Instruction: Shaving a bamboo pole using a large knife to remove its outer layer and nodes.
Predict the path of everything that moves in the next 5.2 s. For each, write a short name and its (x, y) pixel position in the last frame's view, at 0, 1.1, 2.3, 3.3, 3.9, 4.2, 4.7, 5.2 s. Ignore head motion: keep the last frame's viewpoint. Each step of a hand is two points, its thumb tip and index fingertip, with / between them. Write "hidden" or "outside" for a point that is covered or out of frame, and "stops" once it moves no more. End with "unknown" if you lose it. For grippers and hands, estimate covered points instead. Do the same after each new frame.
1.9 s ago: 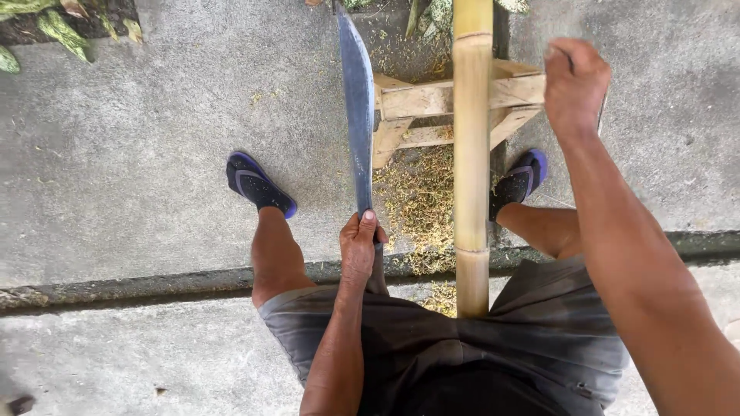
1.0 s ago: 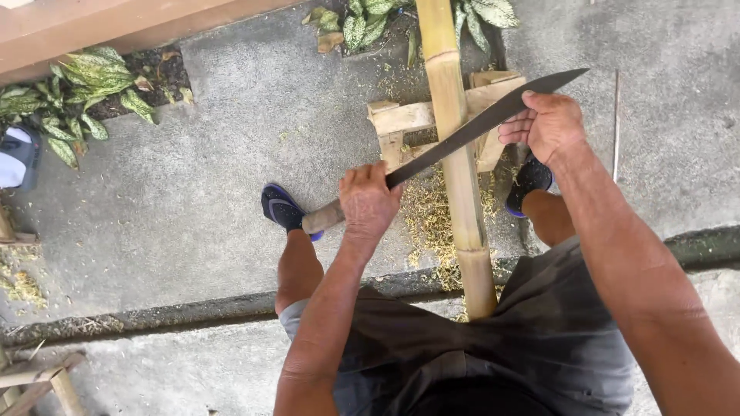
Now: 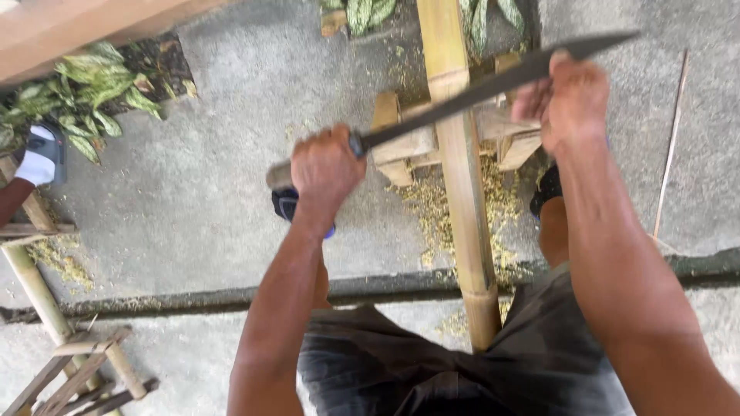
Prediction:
large machete with wooden handle: (445, 109) (448, 124) (445, 125) (443, 106) (449, 124) (451, 111) (448, 137) (443, 110)
left hand: (360, 138)/(343, 153) (356, 162)/(344, 166) (351, 156)/(344, 165) (349, 143)/(344, 147) (354, 159)/(348, 166) (355, 144)/(344, 158) (365, 185)/(357, 185) (349, 150)/(343, 158)
right hand: (562, 53)/(535, 70) (556, 65)/(535, 76) (544, 68)/(524, 82) (545, 49)/(526, 63) (554, 68)/(535, 79) (558, 50)/(536, 65) (541, 79)/(524, 90) (548, 42)/(530, 60)

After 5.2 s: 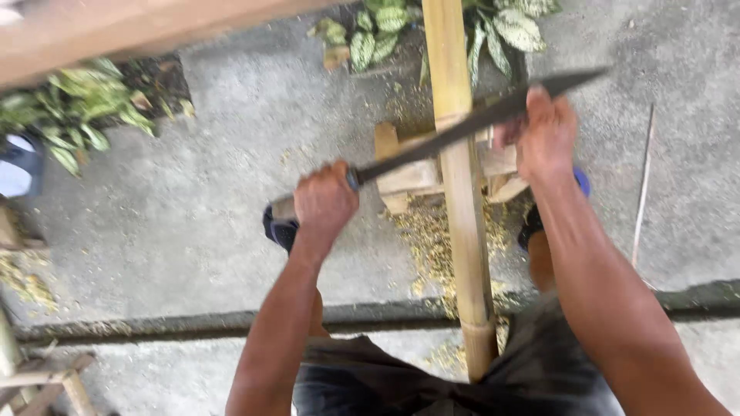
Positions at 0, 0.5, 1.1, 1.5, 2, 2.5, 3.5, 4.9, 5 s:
large machete with wooden handle: (439, 142) (436, 143) (427, 148) (440, 157) (446, 144) (441, 159) (430, 180) (341, 294) (348, 307)
yellow bamboo pole: (460, 185) (460, 185) (460, 185) (460, 185) (460, 185) (460, 185) (460, 185) (458, 275) (463, 300)
left hand: (348, 175)/(341, 183) (346, 172)/(340, 177) (342, 167)/(340, 174) (351, 173)/(341, 181) (350, 167)/(341, 174) (347, 200)/(341, 202) (385, 251)/(374, 241) (384, 340)/(379, 333) (383, 352)/(380, 343)
right hand: (534, 88)/(519, 102) (539, 97)/(518, 107) (537, 105)/(518, 113) (542, 104)/(520, 114) (542, 98)/(530, 107) (531, 104)/(522, 122) (487, 127)/(479, 141) (446, 310)/(441, 285) (444, 318)/(439, 296)

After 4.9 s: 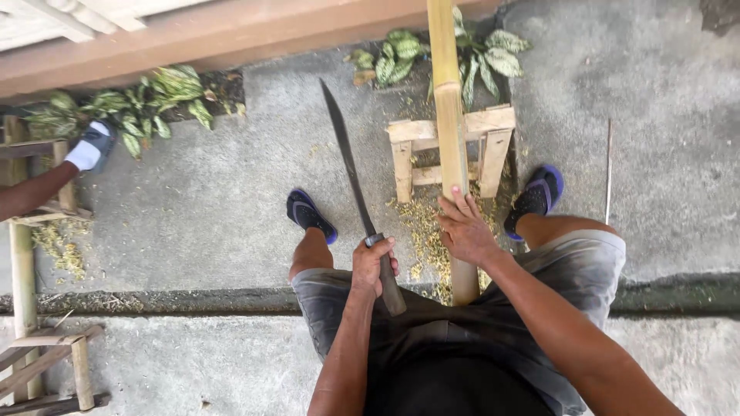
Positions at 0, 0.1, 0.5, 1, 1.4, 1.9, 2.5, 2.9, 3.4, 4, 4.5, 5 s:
large machete with wooden handle: (360, 199) (365, 204) (377, 214) (402, 241) (402, 242) (338, 270) (324, 289) (336, 280) (362, 236) (355, 186) (348, 184) (344, 206)
yellow bamboo pole: (452, 144) (455, 152) (452, 187) (452, 187) (452, 187) (452, 187) (453, 156) (462, 149) (451, 130) (418, 104) (414, 110) (413, 123)
left hand: (391, 239)/(387, 242) (391, 241)/(388, 245) (406, 262)/(405, 260) (420, 322)/(419, 309) (416, 305)/(417, 302) (368, 293)/(359, 287) (352, 298)/(344, 295) (361, 290)/(356, 287) (381, 246)/(377, 245) (370, 198)/(366, 196) (362, 193)/(360, 192) (361, 216)/(357, 213)
right hand: (443, 234)/(440, 216) (441, 238)/(438, 224) (393, 236)/(386, 230) (402, 208)/(404, 208) (410, 204)/(413, 206) (490, 172)/(492, 161) (443, 235)/(458, 219) (442, 231)/(458, 216) (446, 239)/(467, 216) (429, 226)/(443, 210) (417, 223)/(444, 211) (421, 224)/(446, 210)

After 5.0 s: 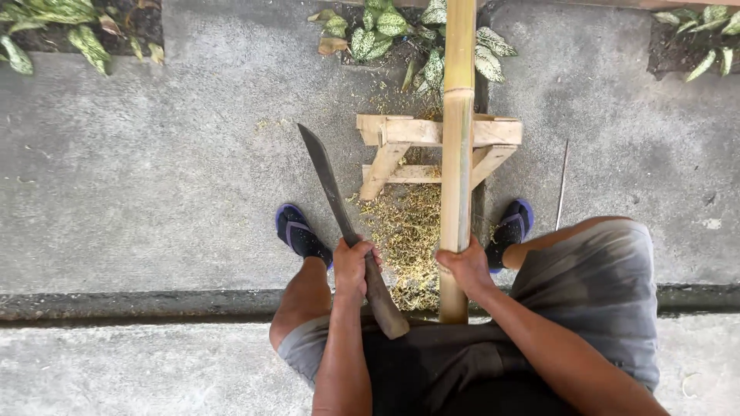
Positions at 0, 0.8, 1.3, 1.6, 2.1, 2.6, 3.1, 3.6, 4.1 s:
large machete with wooden handle: (347, 229) (341, 231) (360, 212) (357, 227) (359, 235) (368, 234) (442, 141) (428, 115) (434, 151)
yellow bamboo pole: (458, 150) (457, 153) (445, 156) (454, 160) (455, 164) (451, 171) (440, 184) stops
left hand: (369, 241)/(362, 237) (364, 239)/(361, 239) (380, 227)/(376, 222) (372, 233)/(372, 238) (372, 247)/(372, 252) (381, 241)/(384, 247) (417, 162)/(401, 186) (415, 122)/(387, 136) (423, 159)/(392, 166)
right hand: (436, 253)/(455, 237) (440, 262)/(455, 241) (428, 262)/(457, 250) (436, 263)/(458, 245) (436, 275)/(459, 258) (445, 272)/(465, 255) (502, 110)/(514, 72) (486, 111)/(495, 100) (492, 152)/(506, 140)

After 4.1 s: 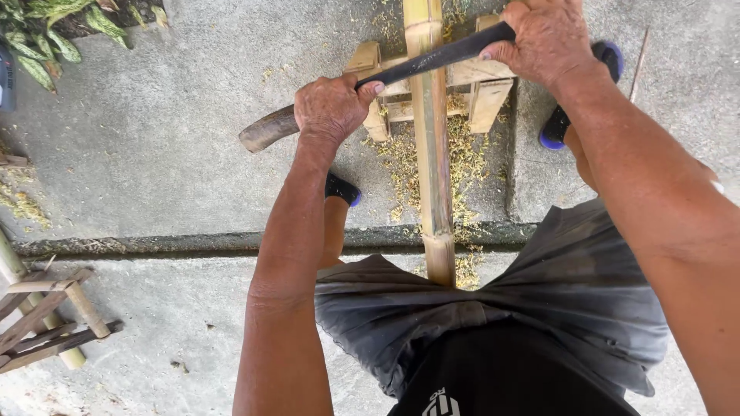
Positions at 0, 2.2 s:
large machete with wooden handle: (405, 70) (391, 35)
left hand: (383, 85)/(356, 95) (375, 54)/(357, 54)
right hand: (486, 62)/(510, 41) (484, 23)/(503, 11)

